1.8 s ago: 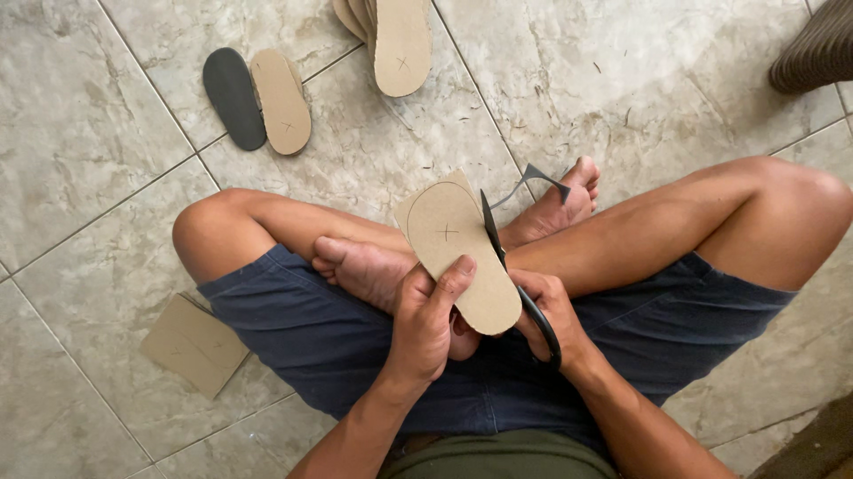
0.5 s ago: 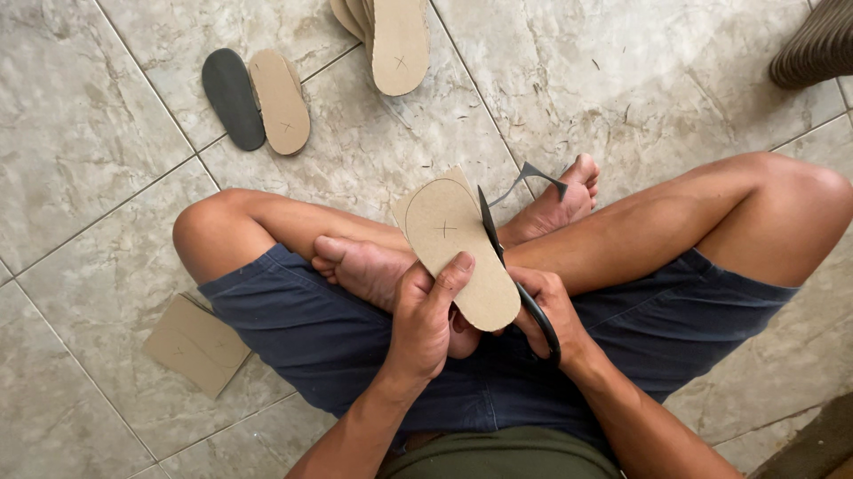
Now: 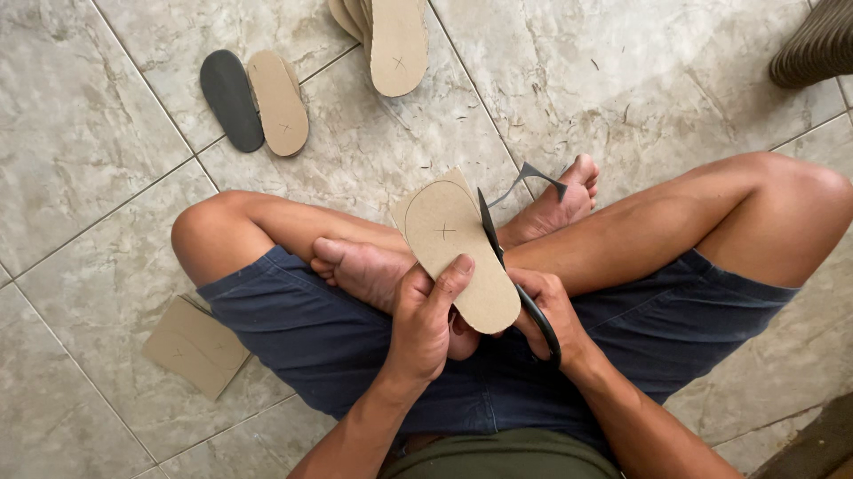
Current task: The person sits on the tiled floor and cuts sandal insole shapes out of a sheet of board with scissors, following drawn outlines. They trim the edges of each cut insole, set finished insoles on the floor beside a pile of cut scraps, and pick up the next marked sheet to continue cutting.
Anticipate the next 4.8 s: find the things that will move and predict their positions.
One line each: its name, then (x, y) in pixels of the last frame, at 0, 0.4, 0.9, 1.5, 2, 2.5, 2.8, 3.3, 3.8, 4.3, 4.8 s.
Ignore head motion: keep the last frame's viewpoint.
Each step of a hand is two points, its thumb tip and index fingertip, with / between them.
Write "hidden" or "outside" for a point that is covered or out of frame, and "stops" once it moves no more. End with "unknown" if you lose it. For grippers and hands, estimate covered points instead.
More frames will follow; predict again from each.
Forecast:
tan insole board with dark underside: (460, 253) (460, 253) (461, 252) (459, 252) (459, 250) (459, 250) (459, 251) (459, 252) (465, 250) (488, 247) (462, 248)
black scissors: (512, 277) (512, 275) (513, 276) (513, 275) (513, 274) (513, 275) (513, 275) (513, 275) (520, 274) (545, 271) (520, 269)
left hand: (462, 262)/(480, 262) (463, 262)/(479, 263) (463, 262)/(481, 262) (462, 262)/(481, 263) (462, 260)/(481, 261) (463, 260)/(482, 262) (462, 261)/(480, 263) (463, 262)/(482, 265) (464, 262)/(485, 262) (479, 254)/(506, 257) (451, 256)/(477, 271)
right hand: (493, 299)/(482, 297) (494, 297)/(482, 296) (492, 300)/(485, 298) (492, 299)/(483, 296) (492, 297)/(482, 295) (491, 298)/(482, 296) (493, 298)/(483, 296) (493, 300)/(483, 296) (498, 296)/(486, 291) (523, 291)/(512, 283) (499, 295)/(488, 288)

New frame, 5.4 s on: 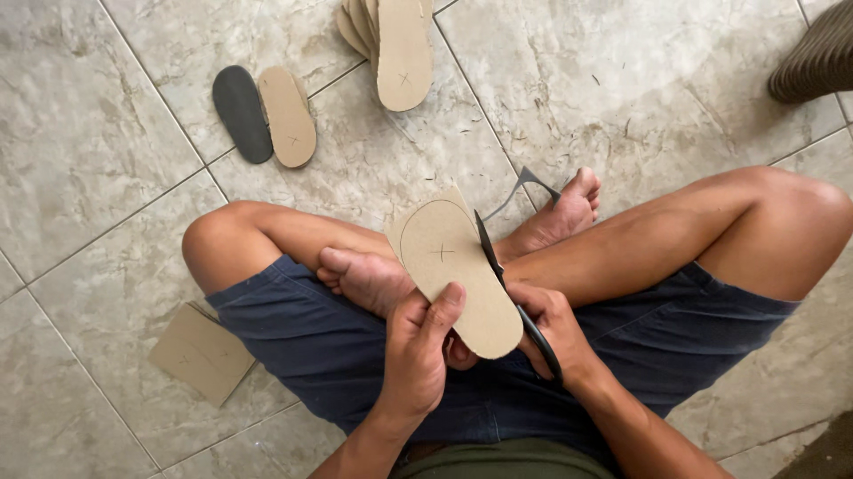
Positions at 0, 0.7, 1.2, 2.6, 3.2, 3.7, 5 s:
tan insole board with dark underside: (457, 275) (478, 295) (479, 314) (489, 354) (478, 367) (468, 380) (426, 329)
black scissors: (512, 297) (544, 321) (552, 337) (558, 360) (562, 361) (564, 367) (549, 350)
left hand: (452, 287)/(471, 310) (463, 284)/(483, 280) (470, 294)/(489, 284) (476, 327)/(498, 315) (472, 335)/(497, 330) (467, 350)/(488, 348) (469, 324)/(489, 305)
right hand: (495, 318)/(484, 298) (515, 339)/(509, 314) (519, 350)/(514, 328) (524, 371)/(520, 343) (524, 378)/(517, 347) (530, 391)/(534, 371) (538, 391)/(508, 321)

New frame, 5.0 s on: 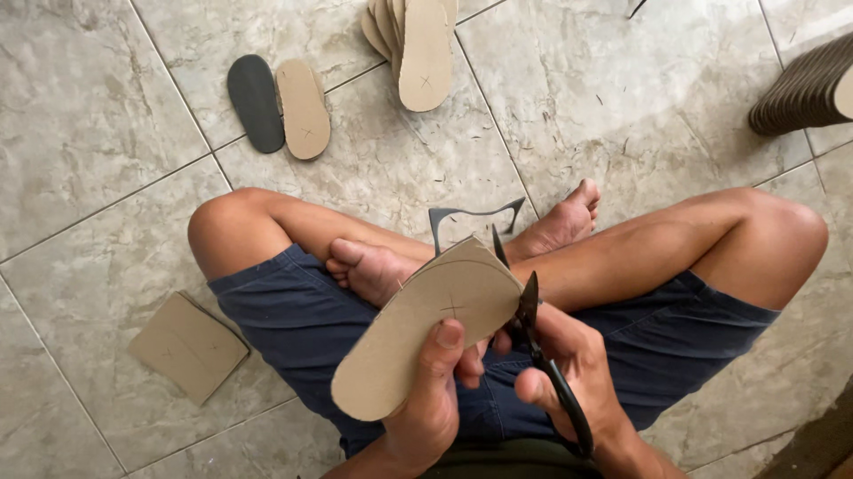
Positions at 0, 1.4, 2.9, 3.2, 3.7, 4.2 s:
tan insole board with dark underside: (426, 329) (400, 319) (400, 338) (394, 313) (495, 308) (485, 283)
black scissors: (541, 354) (547, 372) (556, 395) (564, 364) (565, 310) (544, 332)
left hand: (470, 325)/(486, 309) (431, 325)/(441, 333) (426, 358)/(426, 353) (430, 319)/(447, 294) (470, 315)/(483, 294) (457, 295)/(462, 253)
right hand: (533, 391)/(501, 326) (540, 415)/(512, 360) (553, 462)/(552, 405) (542, 408)/(553, 383) (530, 335)/(536, 348) (506, 345)/(507, 317)

